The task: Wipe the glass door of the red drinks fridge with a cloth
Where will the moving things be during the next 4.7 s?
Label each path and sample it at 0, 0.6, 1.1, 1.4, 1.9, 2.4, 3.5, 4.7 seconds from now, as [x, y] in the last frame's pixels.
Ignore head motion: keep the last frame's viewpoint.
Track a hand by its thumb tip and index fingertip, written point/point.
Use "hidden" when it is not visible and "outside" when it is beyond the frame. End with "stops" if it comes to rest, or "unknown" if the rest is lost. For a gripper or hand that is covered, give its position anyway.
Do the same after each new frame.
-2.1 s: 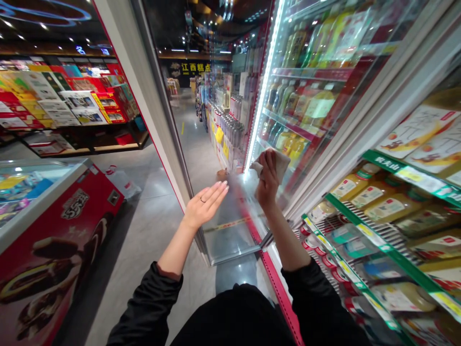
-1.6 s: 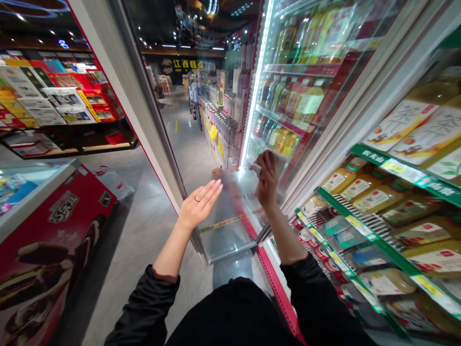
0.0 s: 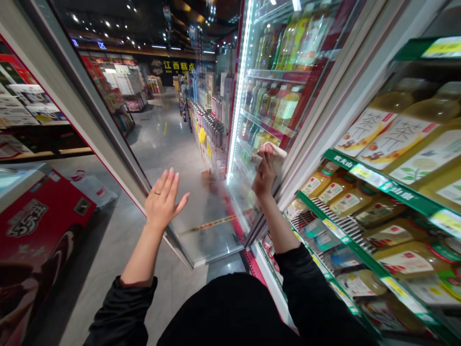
white cloth: [270, 157] [262, 154] [269, 160] [288, 151] [289, 155] [284, 162] [275, 163] [253, 167]
left hand: [187, 192]/[177, 177] [212, 186]/[178, 166] [215, 186]/[180, 163] [215, 186]/[177, 162] [219, 185]/[173, 164] [217, 186]/[175, 163] [218, 187]/[178, 163] [206, 192]/[176, 167]
right hand: [260, 167]/[257, 148] [254, 164]/[245, 150] [263, 167]/[258, 151] [276, 164]/[280, 141] [275, 164]/[281, 143] [271, 170]/[272, 152] [263, 173]/[260, 157] [245, 175]/[236, 163]

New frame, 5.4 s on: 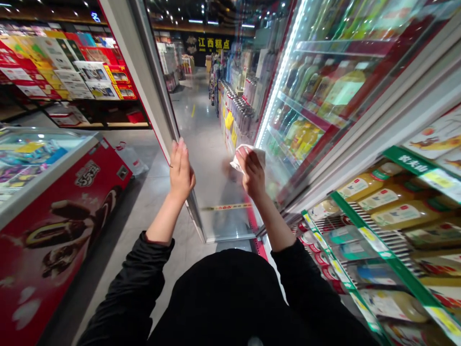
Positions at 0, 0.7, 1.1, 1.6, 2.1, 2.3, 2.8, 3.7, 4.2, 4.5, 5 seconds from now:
white cloth: [249, 159] [245, 159] [217, 158] [209, 155] [208, 158] [206, 152] [203, 154] [208, 165] [206, 164] [214, 171] [217, 172]
left hand: [190, 164]/[181, 139] [180, 167]/[170, 148] [182, 165]/[165, 147] [181, 165]/[167, 149] [181, 166]/[169, 149] [180, 165]/[170, 146] [180, 167]/[173, 147] [180, 174]/[174, 156] [184, 175]/[176, 158] [185, 175]/[176, 159] [184, 178]/[177, 165]
right hand: [248, 166]/[235, 153] [240, 167]/[226, 154] [218, 166]/[199, 152] [211, 162]/[188, 147] [207, 164]/[185, 150] [207, 163]/[186, 149] [204, 165]/[185, 151] [208, 173]/[189, 164] [209, 174]/[189, 163] [215, 177]/[195, 167] [220, 177]/[203, 168]

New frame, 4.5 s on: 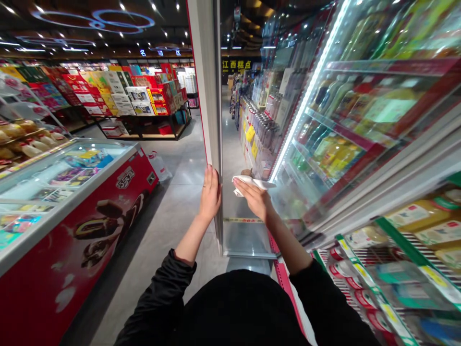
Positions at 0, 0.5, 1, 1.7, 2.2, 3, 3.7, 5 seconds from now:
white cloth: [247, 185] [250, 185] [257, 189] [269, 185] [286, 185] [300, 195] [305, 192] [337, 198]
left hand: [219, 186]/[215, 171] [217, 189]/[216, 176] [231, 183]/[240, 175] [234, 184]/[241, 171] [234, 183]/[239, 172] [233, 189]/[232, 173] [262, 194]/[255, 169] [263, 188]/[251, 163]
right hand: [247, 190]/[231, 180] [252, 191]/[239, 181] [258, 193]/[246, 183] [267, 191]/[258, 179] [279, 192]/[271, 178] [294, 199]/[284, 187] [301, 199]/[297, 185] [328, 204]/[328, 187]

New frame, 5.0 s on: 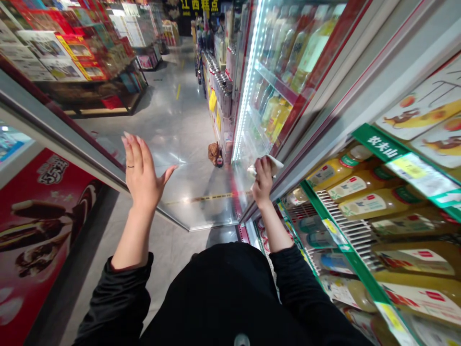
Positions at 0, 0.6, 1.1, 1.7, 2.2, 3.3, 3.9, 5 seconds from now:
white cloth: [265, 167] [276, 164] [253, 164] [205, 174] [185, 180] [139, 183] [136, 179] [155, 166]
left hand: [176, 168]/[140, 138] [177, 171]/[141, 140] [174, 171]/[148, 141] [131, 181]/[145, 166] [141, 184]/[159, 173] [126, 188]/[89, 186] [117, 191]/[96, 196] [128, 189]/[117, 199]
right hand: [260, 174]/[256, 157] [268, 170]/[274, 153] [242, 169]/[237, 153] [205, 179]/[185, 171] [182, 184]/[162, 178] [148, 188]/[116, 183] [141, 183]/[104, 181] [148, 170]/[114, 162]

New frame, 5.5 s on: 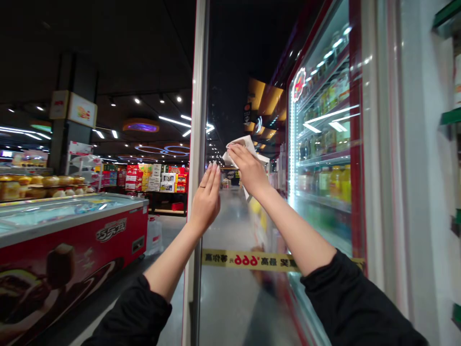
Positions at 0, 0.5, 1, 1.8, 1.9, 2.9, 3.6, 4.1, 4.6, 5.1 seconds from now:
white cloth: [245, 158] [252, 160] [263, 161] [263, 166] [268, 169] [296, 167] [306, 155] [320, 158] [335, 160] [333, 162]
left hand: [210, 189]/[219, 170] [217, 193]/[226, 171] [217, 194]/[226, 171] [231, 202]/[243, 183] [233, 199]/[245, 179] [256, 186]/[255, 165] [257, 187]/[254, 165] [258, 188]/[257, 163] [258, 188]/[258, 163] [266, 188]/[258, 161]
right hand: [238, 164]/[220, 151] [246, 165]/[229, 151] [257, 168]/[238, 151] [262, 172]/[242, 158] [267, 173]/[247, 159] [293, 172]/[272, 156] [302, 167]/[282, 145] [314, 169]/[295, 146] [327, 172]/[309, 148] [327, 173]/[310, 151]

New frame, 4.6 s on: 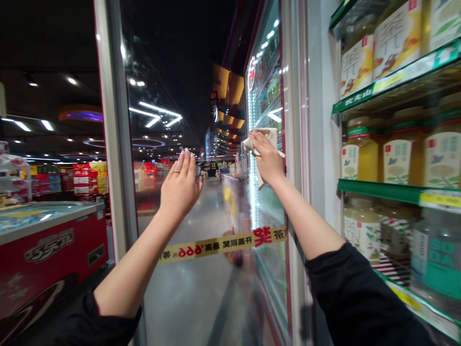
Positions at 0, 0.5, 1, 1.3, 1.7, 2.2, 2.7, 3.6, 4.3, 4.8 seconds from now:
white cloth: [264, 146] [264, 148] [274, 152] [281, 159] [285, 167] [278, 171] [265, 168] [246, 163] [252, 170] [285, 172]
left hand: [198, 178]/[195, 153] [203, 177]/[194, 151] [216, 176]/[192, 152] [215, 178]/[193, 151] [214, 179]/[193, 151] [211, 178]/[195, 151] [208, 177]/[197, 151] [193, 176]/[196, 153] stops
right hand: [261, 158]/[243, 136] [261, 158]/[246, 138] [268, 162]/[255, 139] [274, 165]/[263, 144] [276, 172]/[265, 151] [273, 178]/[260, 158] [263, 177]/[245, 156] [246, 176]/[226, 155] [255, 182]/[234, 164] [278, 177]/[271, 156]

